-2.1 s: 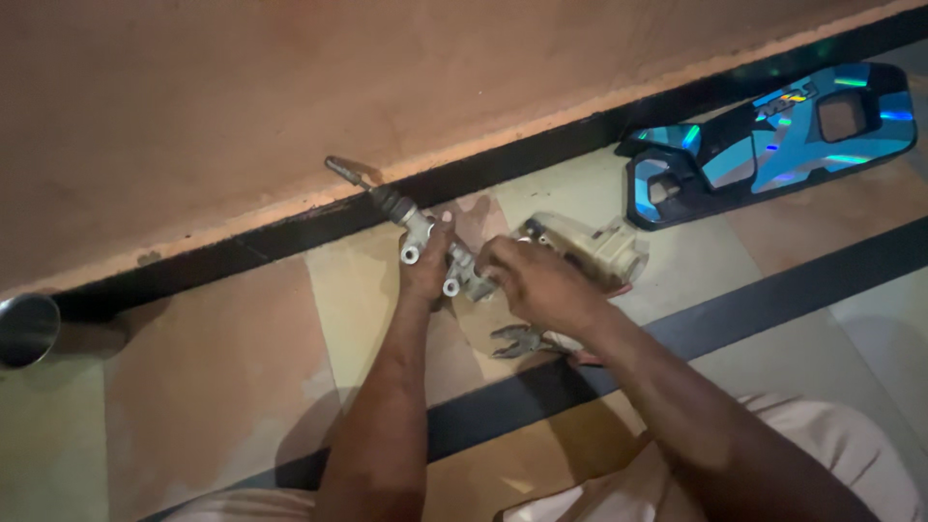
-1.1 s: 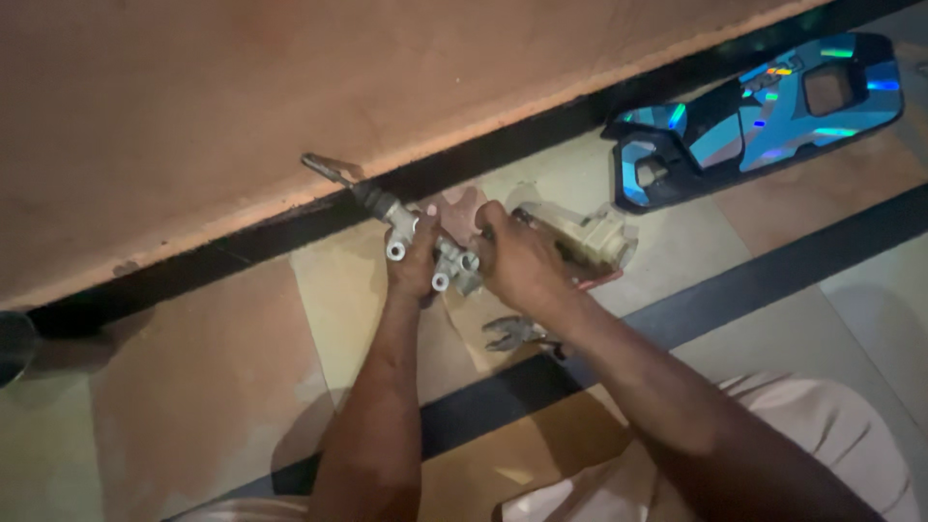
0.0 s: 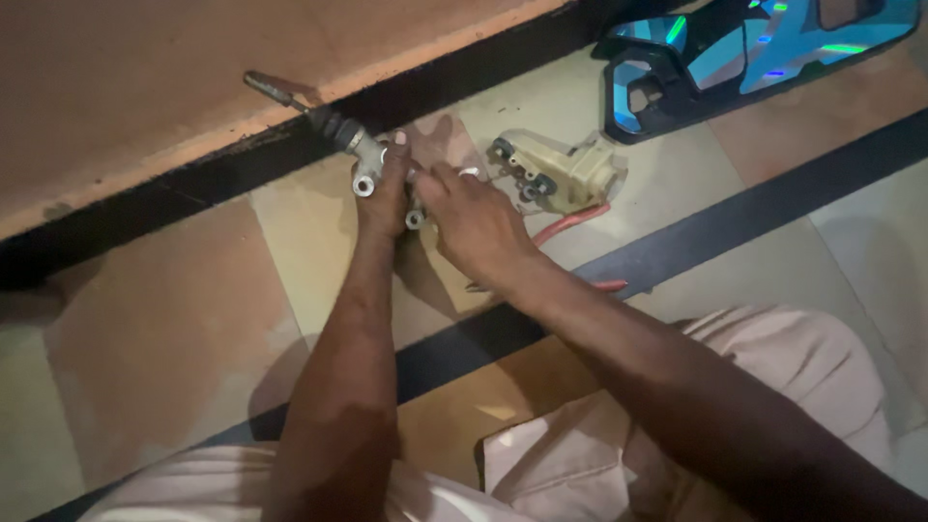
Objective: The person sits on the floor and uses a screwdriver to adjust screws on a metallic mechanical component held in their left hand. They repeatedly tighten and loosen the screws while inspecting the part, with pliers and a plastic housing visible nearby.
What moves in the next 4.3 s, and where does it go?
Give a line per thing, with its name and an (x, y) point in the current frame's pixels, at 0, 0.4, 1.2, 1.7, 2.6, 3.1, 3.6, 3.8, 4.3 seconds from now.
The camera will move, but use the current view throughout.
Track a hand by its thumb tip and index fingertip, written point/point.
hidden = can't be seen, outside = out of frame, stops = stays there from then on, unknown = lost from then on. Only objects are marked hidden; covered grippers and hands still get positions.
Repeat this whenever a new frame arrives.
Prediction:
silver metal master cylinder with black rubber boot and pushrod: (377, 157) (378, 161) (383, 164) (383, 165) (385, 172) (379, 178) (432, 152) (446, 221) (336, 158)
small green-handled screwdriver: (476, 187) (477, 193) hidden hidden (474, 187) (467, 232) (547, 144) (559, 147) (526, 124)
left hand: (402, 139)/(408, 162) (397, 143)/(400, 160) (405, 147)/(409, 167) (407, 149)/(410, 169) (405, 154)/(409, 174) (396, 157)/(399, 176) (434, 175)/(425, 122) (421, 253)/(448, 213) (327, 116)/(347, 140)
right hand: (446, 212)/(435, 177) (463, 184)/(472, 178) (455, 206)/(444, 198) (448, 199)/(440, 189) (458, 195)/(462, 182) (464, 211)/(455, 222) (537, 144)/(538, 146) (547, 144)/(549, 142) (515, 126)/(522, 122)

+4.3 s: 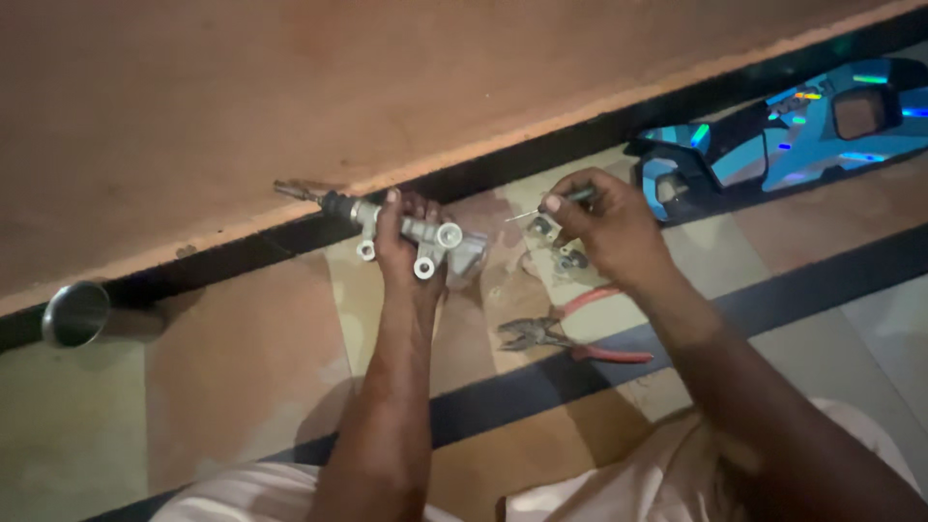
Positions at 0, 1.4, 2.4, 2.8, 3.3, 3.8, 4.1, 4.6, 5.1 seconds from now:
silver metal master cylinder with black rubber boot and pushrod: (394, 223) (446, 220) (434, 227) (439, 229) (501, 258) (429, 219) (412, 216) (421, 215) (420, 213)
small green-handled screwdriver: (558, 202) (528, 227) (523, 230) (538, 229) (551, 229) (561, 199) (547, 216) (524, 225) (520, 232)
left hand: (391, 190)/(405, 209) (446, 189)/(459, 212) (436, 197)/(449, 218) (461, 207)/(457, 216) (499, 247)/(497, 232) (456, 199)/(448, 200) (439, 194)/(432, 208) (446, 191)/(444, 204) (442, 192)/(442, 205)
right hand: (548, 203)/(555, 199) (515, 233)/(533, 214) (497, 239)/(525, 223) (503, 245)/(502, 231) (530, 240)/(540, 221) (544, 203)/(556, 188) (531, 224)/(549, 193) (505, 239)/(518, 220) (503, 240)/(517, 225)

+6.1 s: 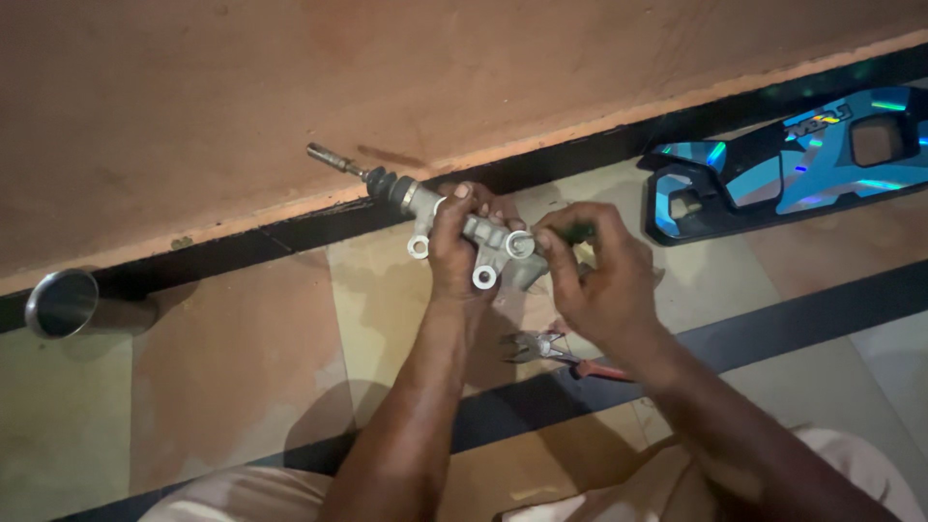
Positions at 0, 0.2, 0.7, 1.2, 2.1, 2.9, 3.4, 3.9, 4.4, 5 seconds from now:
silver metal master cylinder with black rubber boot and pushrod: (450, 218) (441, 221) (450, 220) (450, 224) (450, 215) (451, 219) (447, 212) (471, 218) (442, 227) (443, 218)
left hand: (463, 191)/(464, 205) (456, 192)/(461, 209) (468, 195)/(466, 213) (465, 198)/(465, 217) (472, 195)/(470, 210) (473, 196)/(477, 214) (469, 191)/(472, 209) (507, 203)/(499, 211) (440, 196)/(455, 218) (444, 192)/(460, 213)
right hand: (540, 235)/(557, 222) (536, 241)/(548, 231) (532, 247)/(550, 236) (535, 235)/(554, 219) (536, 260)/(526, 240) (536, 235)/(546, 222) (540, 219)/(550, 208) (547, 232)/(553, 222) (541, 234)/(553, 223) (538, 232)/(551, 219)

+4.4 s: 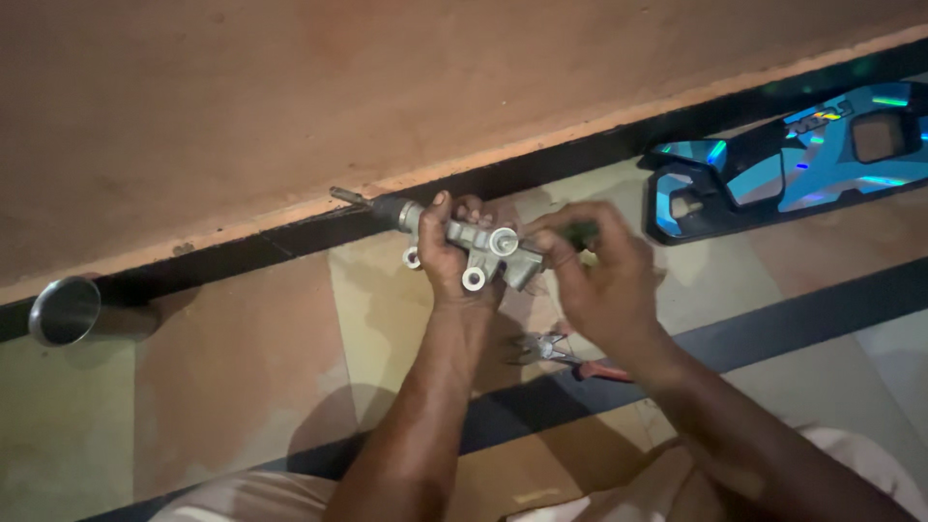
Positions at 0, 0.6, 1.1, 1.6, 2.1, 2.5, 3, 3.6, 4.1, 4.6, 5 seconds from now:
small green-handled screwdriver: (558, 233) (559, 229) (563, 231) (567, 231) (567, 227) (565, 232) (567, 225) (579, 220) (574, 217) stops
left hand: (440, 197)/(456, 219) (443, 193)/(460, 214) (448, 190)/(464, 211) (447, 189)/(462, 210) (446, 190)/(465, 210) (445, 190)/(461, 209) (445, 190)/(465, 212) (446, 186)/(467, 212) (454, 184)/(473, 215) stops
right hand: (542, 234)/(554, 223) (538, 232)/(552, 219) (541, 232)/(558, 218) (548, 228)/(562, 218) (549, 229)/(563, 219) (545, 233)/(562, 222) (550, 224)/(566, 217) (557, 212)/(579, 200) (550, 216)/(570, 199) (549, 221)/(569, 204) (543, 232)/(565, 217)

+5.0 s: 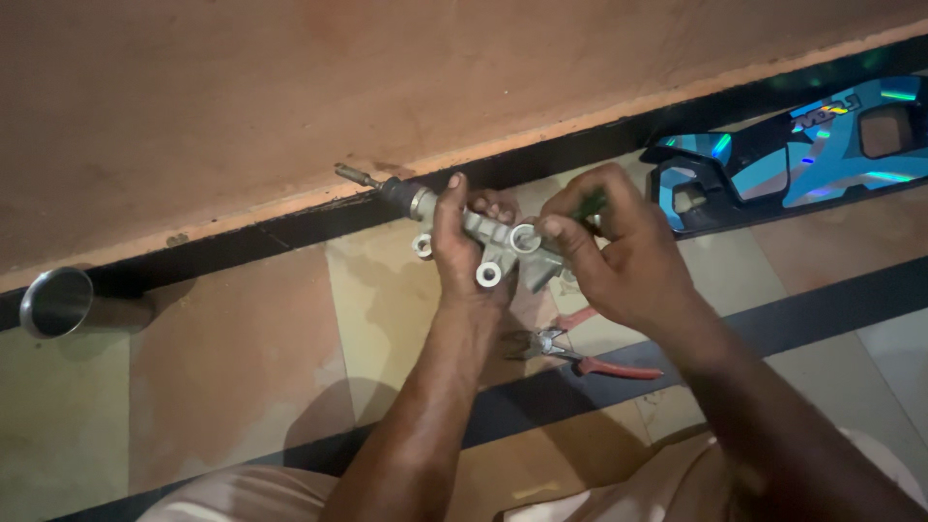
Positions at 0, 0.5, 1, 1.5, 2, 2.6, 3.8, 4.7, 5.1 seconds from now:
silver metal master cylinder with black rubber boot and pushrod: (457, 218) (471, 163) (463, 82) (493, 53) (488, 58) (442, 245) (473, 202) (490, 214) (499, 226)
small green-handled screwdriver: (574, 215) hidden hidden hidden hidden (636, 191) (590, 207) (576, 208) (594, 204)
left hand: (454, 179)/(473, 212) (471, 122)/(481, 140) (458, 29)/(482, 53) (484, 1)/(516, 43) (482, 4)/(500, 22) (440, 205)/(463, 235) (499, 168)/(498, 185) (527, 188)/(507, 189) (540, 201)/(515, 199)
right hand: (546, 225)/(567, 209) (562, 232)/(572, 206) (557, 173)/(566, 149) (562, 143)/(570, 122) (582, 137)/(589, 117) (642, 164)/(625, 147) (578, 221)/(582, 198) (555, 225)/(560, 179) (570, 200)/(583, 199)

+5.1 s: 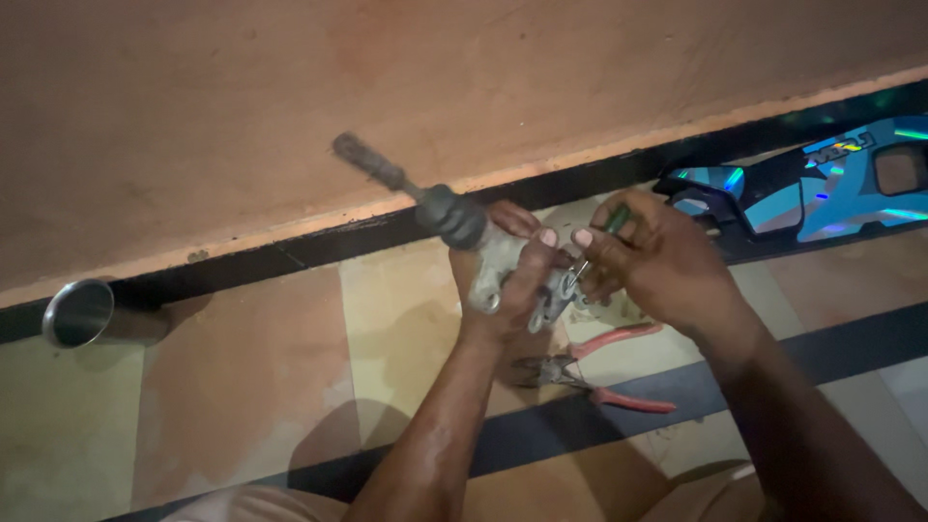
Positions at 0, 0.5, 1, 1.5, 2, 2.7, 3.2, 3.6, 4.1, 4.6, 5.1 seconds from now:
silver metal master cylinder with black rubber boot and pushrod: (508, 258) (453, 242) (452, 250) (438, 236) (458, 224) (494, 230) (514, 241) (518, 240) stops
small green-handled screwdriver: (602, 239) (588, 265) (554, 287) (565, 257) (642, 241) (668, 250) (661, 248) (645, 258) (657, 247) (608, 275) (618, 283)
left hand: (548, 236)/(524, 232) (478, 212)/(474, 224) (487, 213)/(464, 220) (471, 200)/(456, 206) (470, 190)/(478, 205) (490, 181)/(507, 219) (490, 178)/(525, 238) (495, 176)/(515, 198) (498, 174)/(533, 232) (485, 169)/(530, 234) (483, 178)/(525, 228)
right hand: (578, 234)/(590, 234) (577, 239)/(579, 288) (563, 260)/(541, 307) (566, 259)/(559, 282) (614, 237)/(637, 234) (649, 255)/(699, 198) (634, 259)/(679, 212) (616, 265)/(660, 206) (648, 251)/(697, 198) (571, 288)/(606, 252) (583, 293)/(614, 261)

